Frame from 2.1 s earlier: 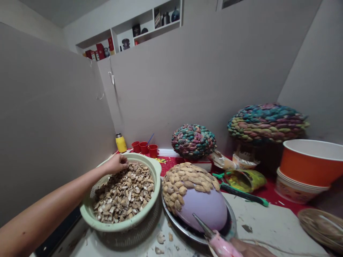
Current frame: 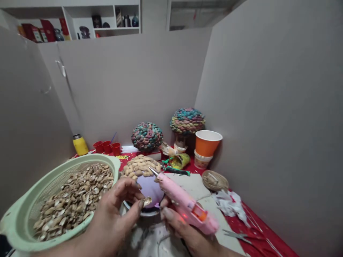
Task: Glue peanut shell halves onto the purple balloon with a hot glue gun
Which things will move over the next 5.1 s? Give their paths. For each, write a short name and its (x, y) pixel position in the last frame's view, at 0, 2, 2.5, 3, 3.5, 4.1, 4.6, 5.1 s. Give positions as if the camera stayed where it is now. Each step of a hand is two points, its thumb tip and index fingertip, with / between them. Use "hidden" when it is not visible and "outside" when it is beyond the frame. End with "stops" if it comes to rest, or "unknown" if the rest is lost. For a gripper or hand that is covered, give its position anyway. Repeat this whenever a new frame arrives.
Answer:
left hand: (142, 199)/(140, 192) (145, 201)/(137, 194) (148, 204)/(142, 197) (151, 206)/(143, 198) stops

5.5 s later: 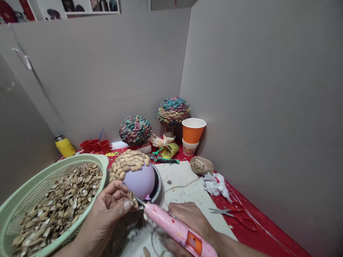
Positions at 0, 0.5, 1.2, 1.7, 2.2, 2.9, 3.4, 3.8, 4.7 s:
peanut shell half: (134, 200) (132, 198) (131, 196) (130, 194) (132, 197) (132, 198) (132, 196) stops
left hand: (133, 200)/(126, 193) (132, 199)/(126, 192) (130, 197)/(124, 189) (128, 195)/(123, 188) (131, 201)/(124, 194) (132, 201)/(125, 193) (131, 198)/(123, 192) (129, 197)/(122, 191) (128, 195)/(121, 190)
right hand: (166, 233)/(179, 245) (162, 235)/(176, 244) (163, 236)/(178, 246) (163, 238)/(177, 244) (166, 244)/(178, 245) (165, 245)/(177, 246) (166, 244)/(178, 247) (160, 243)/(175, 245) (161, 237)/(177, 244)

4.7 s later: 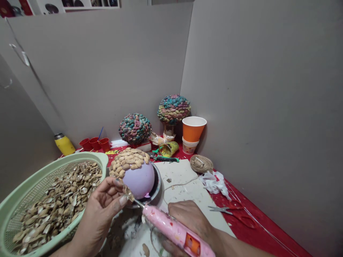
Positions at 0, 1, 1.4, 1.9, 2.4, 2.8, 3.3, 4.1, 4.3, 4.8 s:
pink hot glue gun: (174, 229) (175, 182) (177, 188) (171, 192) stops
peanut shell half: (129, 193) (105, 183) (104, 184) (120, 180) (128, 175) hidden hidden (129, 175) stops
left hand: (127, 194)/(120, 189) (107, 187)/(99, 183) (107, 191)/(99, 185) (117, 189)/(120, 183) (126, 182)/(131, 178) (127, 182)/(133, 179) (128, 182)/(134, 178) (113, 175)/(116, 164) (115, 176)/(117, 159) (119, 178)/(124, 162)
right hand: (159, 234)/(176, 242) (178, 186)/(181, 185) (176, 176)/(181, 176) (130, 154)/(124, 150) (132, 156)/(124, 152) (133, 156)/(124, 152) (133, 156)/(125, 153) (135, 156)/(127, 150) (136, 159)/(130, 154) (129, 178)/(128, 180)

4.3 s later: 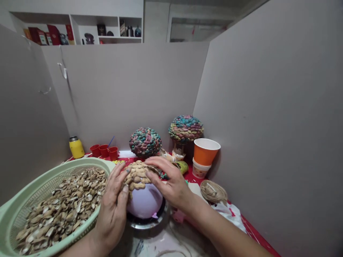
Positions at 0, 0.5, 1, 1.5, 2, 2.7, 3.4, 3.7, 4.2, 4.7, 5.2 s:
left hand: (124, 187)/(129, 170) (127, 189)/(134, 174) (129, 189)/(136, 176) (132, 191)/(137, 177) (136, 193)/(136, 177) (136, 191)/(135, 177) (131, 191)/(136, 178) stops
right hand: (148, 173)/(143, 167) (139, 191)/(137, 193) (141, 190)/(139, 193) (149, 181)/(148, 179) (146, 173)/(140, 163) (145, 174)/(138, 165) (141, 192)/(137, 166) (142, 192)/(137, 166) (143, 192)/(137, 166) (142, 192)/(138, 166) (143, 187)/(138, 166)

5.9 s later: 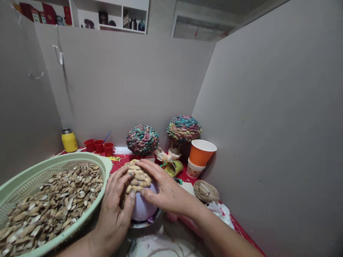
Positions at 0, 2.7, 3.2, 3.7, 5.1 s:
pink hot glue gun: (177, 218) (177, 218) (173, 212) (208, 211) outside
right hand: (144, 192)/(135, 163) (188, 218)/(182, 206) (195, 228)/(180, 211) (213, 226)/(208, 202) (227, 235)/(216, 229)

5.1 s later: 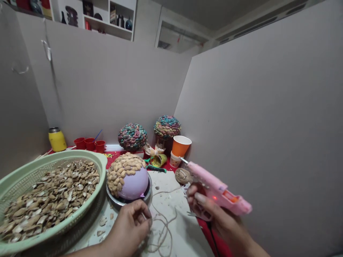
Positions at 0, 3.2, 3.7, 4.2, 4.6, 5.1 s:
pink hot glue gun: (217, 191) hidden hidden (173, 192) (167, 191) (167, 193)
peanut shell half: hidden hidden (75, 182) (120, 184) (127, 186) (133, 177)
left hand: (149, 222)/(149, 221) (65, 204)/(74, 203) (76, 184)/(75, 188) (125, 186)/(119, 190) (129, 186)/(124, 188) (128, 182)/(135, 178)

